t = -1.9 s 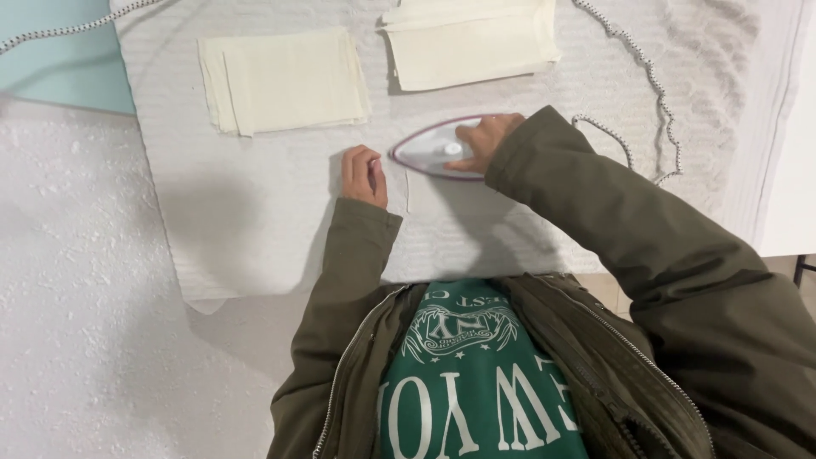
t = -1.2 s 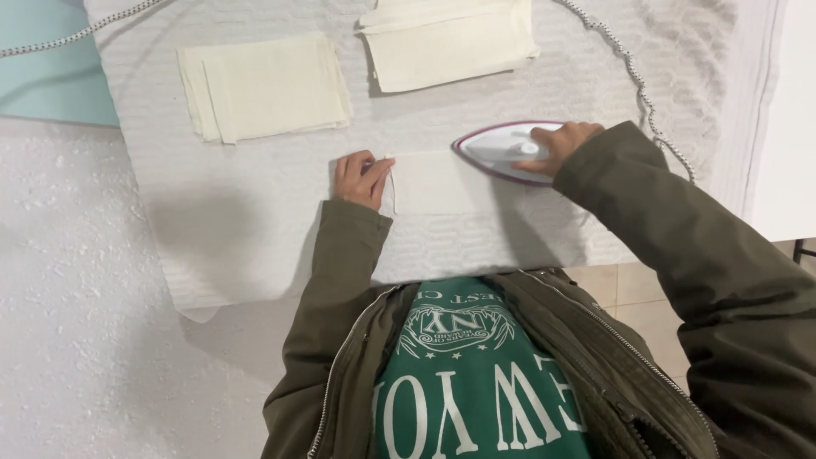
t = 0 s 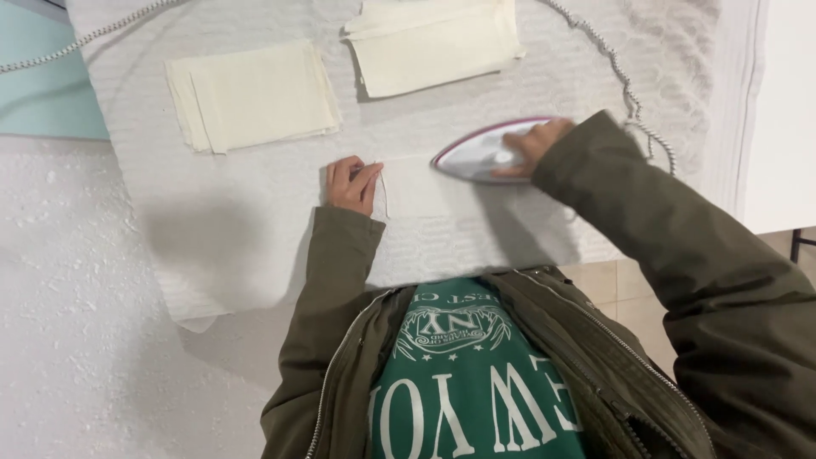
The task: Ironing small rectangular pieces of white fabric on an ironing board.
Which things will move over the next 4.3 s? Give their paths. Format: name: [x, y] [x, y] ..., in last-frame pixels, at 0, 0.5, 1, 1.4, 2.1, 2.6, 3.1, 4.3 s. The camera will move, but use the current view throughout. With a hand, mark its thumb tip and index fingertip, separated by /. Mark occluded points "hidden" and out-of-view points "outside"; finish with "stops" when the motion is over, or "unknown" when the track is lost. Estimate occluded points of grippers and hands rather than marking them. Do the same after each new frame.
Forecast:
white and purple iron: [500, 153] [429, 157] [417, 152] [419, 150] [481, 144] [519, 146] [584, 139] [619, 138]
white rectangular fabric piece: [445, 187] [445, 187] [445, 187] [445, 187] [445, 187] [445, 187] [458, 172] [515, 170]
left hand: [376, 175]/[381, 166] [338, 168]/[342, 157] [332, 167]/[337, 156] [333, 168]/[338, 155] [365, 176]/[380, 160] [362, 176]/[380, 160] [441, 149]/[443, 136] [465, 179]/[463, 140]
right hand: [496, 167]/[512, 141] [422, 179]/[439, 150] [410, 176]/[424, 144] [408, 166]/[429, 138] [472, 158]/[496, 132] [508, 154]/[537, 139] [574, 143]/[603, 131] [540, 144]/[538, 129]

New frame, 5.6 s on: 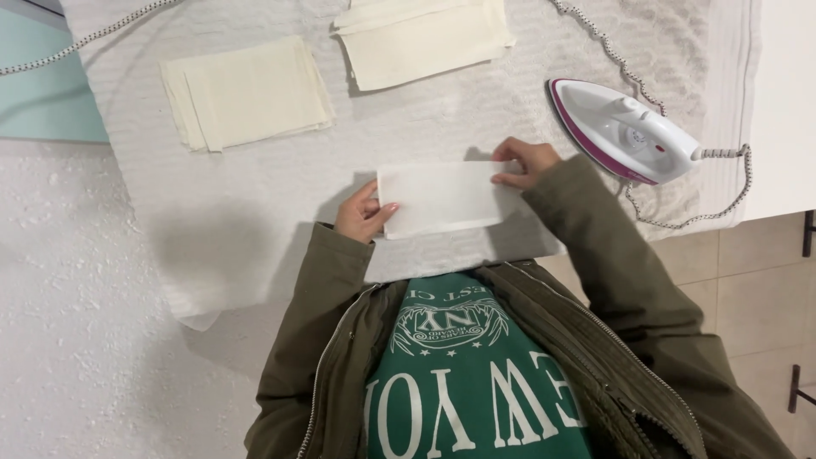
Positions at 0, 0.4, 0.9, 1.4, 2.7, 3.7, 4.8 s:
white and purple iron: [622, 130] [622, 130] [622, 130] [622, 130] [611, 122] [528, 161] [474, 152]
white rectangular fabric piece: [441, 198] [418, 187] [419, 189] [415, 189] stops
left hand: [395, 207]/[386, 177] [368, 201]/[357, 181] [354, 175]/[357, 170] [440, 181]/[448, 151] [437, 181]/[455, 156] [426, 180]/[437, 164] [344, 183]/[347, 178]
right hand: [496, 179]/[496, 167] [469, 160]/[470, 145] [478, 158]/[477, 150] [481, 163]/[477, 156] [618, 121]/[658, 92] [531, 182]/[554, 162] [479, 175]/[496, 145]

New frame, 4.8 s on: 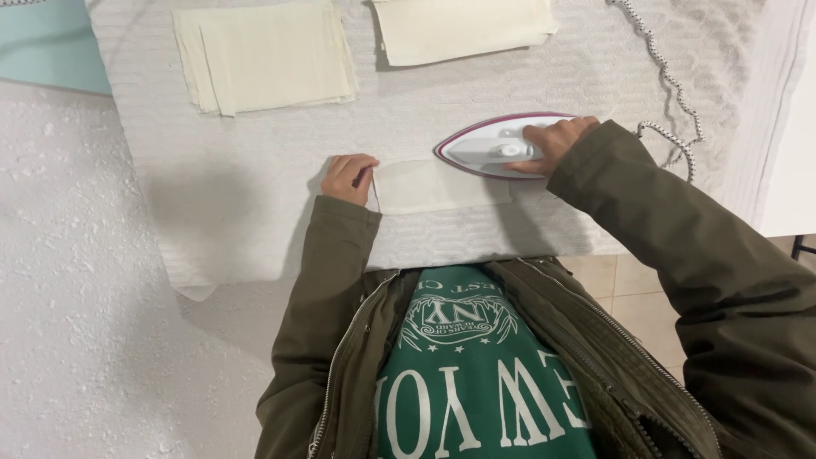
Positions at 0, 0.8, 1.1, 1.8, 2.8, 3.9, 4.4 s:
white and purple iron: [507, 147] [461, 149] [441, 150] [415, 150] [507, 155] [477, 184] [500, 190]
left hand: [368, 167]/[372, 163] [365, 170]/[372, 159] [358, 169]/[359, 155] [333, 170]/[332, 154] [365, 175]/[370, 166] [431, 196]/[424, 157] [433, 194]/[425, 154]
right hand: [508, 170]/[528, 141] [458, 175]/[481, 146] [438, 171]/[464, 147] [409, 167]/[437, 142] [501, 167]/[530, 153] [485, 191]/[500, 197] [507, 191]/[520, 197]

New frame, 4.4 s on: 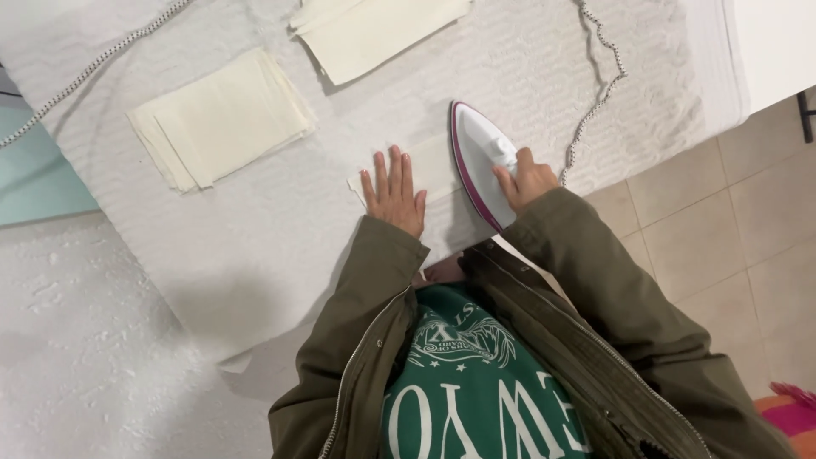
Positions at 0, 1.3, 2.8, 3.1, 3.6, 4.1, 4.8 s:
white and purple iron: [490, 166] [456, 165] [499, 152] [534, 139] [622, 59] stops
white rectangular fabric piece: [426, 175] [426, 175] [426, 175] [426, 175] [426, 175] [448, 147] outside
left hand: [423, 189]/[402, 153] [411, 198]/[392, 162] [452, 175]/[428, 135] [426, 195]/[403, 153] [387, 172]/[378, 159] [397, 157]/[386, 147] outside
right hand: [497, 165]/[514, 165] [467, 173]/[486, 168] [506, 153]/[529, 153] [544, 138]/[565, 140] [524, 99]/[525, 73] [496, 110]/[496, 94] outside

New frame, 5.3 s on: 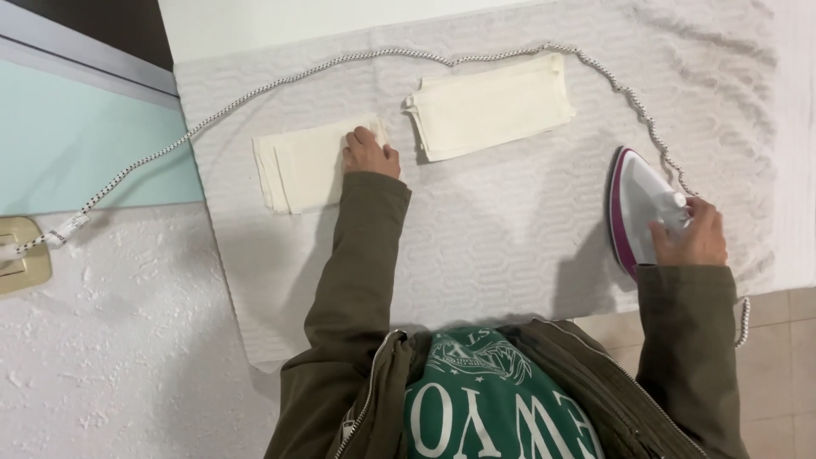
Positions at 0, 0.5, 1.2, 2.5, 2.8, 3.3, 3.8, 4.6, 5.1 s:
white and purple iron: [650, 214] [680, 209] [666, 225] [560, 266] [532, 274] [486, 289] [476, 293] [482, 267] [525, 244]
white rectangular fabric piece: [324, 166] [322, 173] [454, 238] [505, 341] [489, 358] stops
left hand: [387, 149]/[372, 140] [372, 161]/[364, 156] [458, 212]/[461, 204] [462, 312]/[440, 273] [464, 313]/[439, 274] [439, 306]/[412, 274] [388, 287]/[376, 265] [461, 280]/[436, 247] [463, 284]/[439, 250]
right hand: [656, 225]/[690, 205] [700, 222]/[720, 192] [677, 227]/[705, 218] [565, 266]/[582, 250] [541, 276]/[560, 258] [498, 291]/[512, 273] [488, 299]/[503, 280] [497, 270]/[515, 253] [539, 243]/[559, 233]

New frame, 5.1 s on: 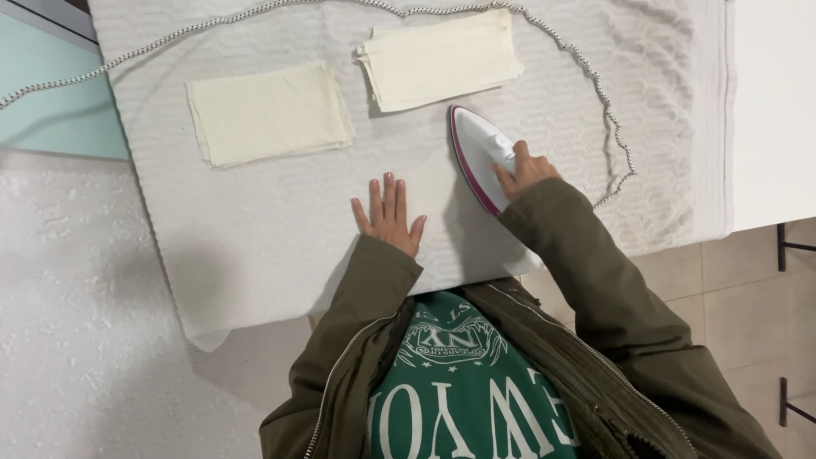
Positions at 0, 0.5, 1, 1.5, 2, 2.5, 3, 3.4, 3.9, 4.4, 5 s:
white and purple iron: [487, 161] [559, 136] [578, 141] [578, 141] [578, 141] [578, 141] [578, 141] [578, 141] [561, 149] [556, 179] [555, 184]
white rectangular fabric piece: [441, 182] [441, 182] [453, 207] [442, 211] [441, 214] [434, 212] stops
left hand: [424, 217]/[400, 181] [400, 205]/[388, 193] [411, 211]/[404, 202] [395, 201]/[386, 179] [386, 196]/[383, 180] [467, 191]/[474, 177] [461, 198]/[478, 184] stops
right hand: [498, 170]/[517, 162] [564, 145]/[591, 120] [484, 178]/[474, 174] [488, 198]/[493, 186] [497, 179]/[499, 171] [495, 187]/[495, 182] [499, 188]/[495, 182] [508, 187]/[501, 179] [565, 148]/[584, 134] [552, 205]/[574, 179] [549, 209]/[566, 179]

